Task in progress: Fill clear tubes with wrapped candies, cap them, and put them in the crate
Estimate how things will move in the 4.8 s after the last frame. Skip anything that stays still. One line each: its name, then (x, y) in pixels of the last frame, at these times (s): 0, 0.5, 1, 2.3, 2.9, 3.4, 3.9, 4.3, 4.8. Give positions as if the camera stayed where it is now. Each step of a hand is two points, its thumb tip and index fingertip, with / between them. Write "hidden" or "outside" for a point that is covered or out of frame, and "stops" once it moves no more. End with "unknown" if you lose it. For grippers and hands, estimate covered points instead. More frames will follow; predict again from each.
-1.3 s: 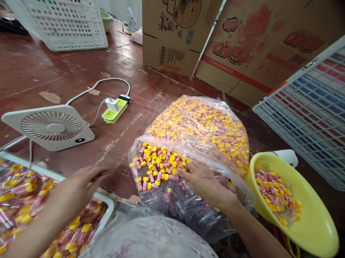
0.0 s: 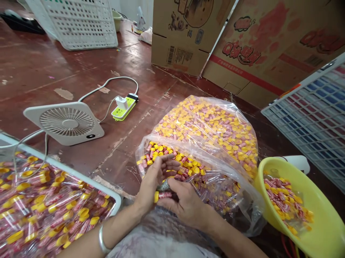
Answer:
clear candy tube with yellow cap: (164, 196) (135, 198) hidden hidden hidden hidden hidden hidden hidden
clear candy tube with yellow cap: hidden hidden hidden hidden hidden hidden (191, 176) (176, 179) (181, 186)
left hand: (158, 154)/(174, 155) (142, 192)/(147, 191) unknown
right hand: (157, 201)/(172, 199) (156, 203)/(162, 183) (188, 183)/(187, 181) (169, 198)/(169, 199) (187, 180)/(190, 180) (186, 170)/(186, 169) (195, 179)/(200, 182) (192, 181)/(199, 187) (193, 183)/(195, 188)

